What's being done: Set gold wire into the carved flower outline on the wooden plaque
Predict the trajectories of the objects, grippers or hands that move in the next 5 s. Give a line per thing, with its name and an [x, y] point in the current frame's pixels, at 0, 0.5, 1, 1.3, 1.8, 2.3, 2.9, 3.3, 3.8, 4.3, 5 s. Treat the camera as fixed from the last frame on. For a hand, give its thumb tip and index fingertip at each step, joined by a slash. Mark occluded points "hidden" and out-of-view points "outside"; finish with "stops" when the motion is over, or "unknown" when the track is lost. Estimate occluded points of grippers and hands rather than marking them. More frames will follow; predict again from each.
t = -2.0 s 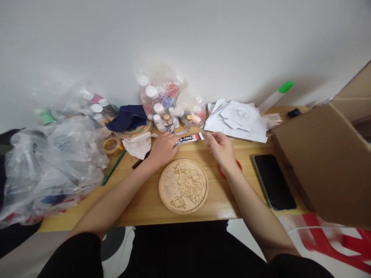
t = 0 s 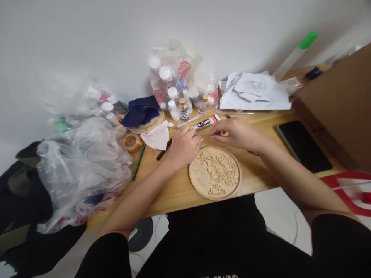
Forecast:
short piece of gold wire: [206, 137] [205, 146] stops
left hand: [202, 139]/[198, 143] [201, 149]/[201, 147] [198, 149]/[200, 147] [195, 148]/[199, 146] [194, 153]/[199, 148] [195, 154]/[200, 151] [197, 156]/[199, 154] stops
right hand: [212, 138]/[210, 141] [210, 145]/[212, 148] [208, 146]/[210, 149] [211, 147]/[214, 149] [215, 148]/[214, 149] stops

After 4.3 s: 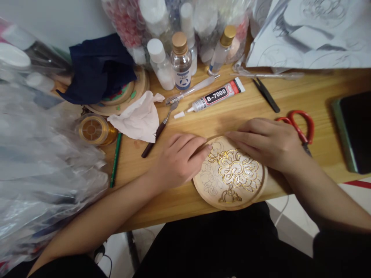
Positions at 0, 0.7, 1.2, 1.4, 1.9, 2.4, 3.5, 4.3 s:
short piece of gold wire: [216, 138] [215, 137] [215, 139] [214, 139] [214, 141] [210, 143] stops
right hand: [235, 137]/[228, 136] [233, 139]/[230, 138] [228, 140]/[230, 141] [226, 141]/[231, 141] [219, 141]/[232, 141] [220, 143]/[227, 143] [220, 138]/[219, 143] [222, 135]/[224, 144]

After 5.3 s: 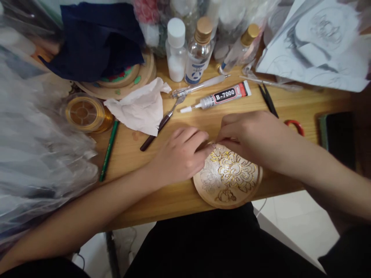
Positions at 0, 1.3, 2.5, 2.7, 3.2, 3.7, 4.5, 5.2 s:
black tweezers: [269, 101] [269, 101] [269, 101] [269, 101] [269, 101] [264, 98] [346, 139] [259, 146]
left hand: [206, 153]/[213, 146] [210, 152]/[207, 152] [206, 153]/[212, 147] [205, 154]/[214, 148] [206, 156]/[215, 150] [206, 157]/[212, 148] stops
right hand: [226, 136]/[222, 143] [224, 144]/[220, 144] [224, 149]/[221, 146] [238, 148]/[230, 143] [258, 170]/[244, 176] [271, 108]/[266, 110] outside/[362, 148] [244, 150]/[228, 143]

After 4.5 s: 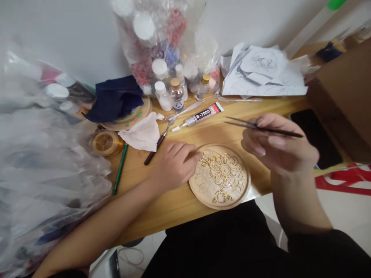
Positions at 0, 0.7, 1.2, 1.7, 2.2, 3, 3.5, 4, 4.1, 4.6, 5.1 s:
black tweezers: [264, 128] [228, 144] [227, 142] [225, 142] [224, 150] stops
right hand: [273, 137]/[265, 131] [219, 149]/[206, 146] [217, 150]/[211, 148] [216, 149]/[209, 147] [214, 153]/[205, 151] [213, 155]/[207, 151] [216, 153]/[209, 150] [214, 151]/[211, 149] [214, 152]/[210, 149] [213, 153]/[207, 150] [214, 153]/[207, 151]

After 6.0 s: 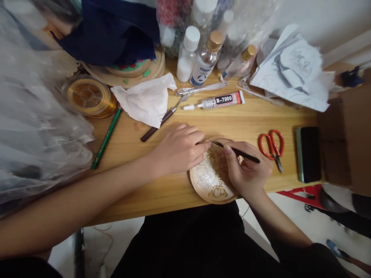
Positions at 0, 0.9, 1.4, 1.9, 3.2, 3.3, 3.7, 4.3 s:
black tweezers: [237, 151] [237, 152] [242, 147] [245, 143] [242, 136] [242, 134] [242, 138] [242, 141]
right hand: [226, 147]/[220, 146] [226, 147]/[220, 145] [227, 147]/[225, 143] [228, 147]/[225, 143] [229, 142]/[224, 141] stops

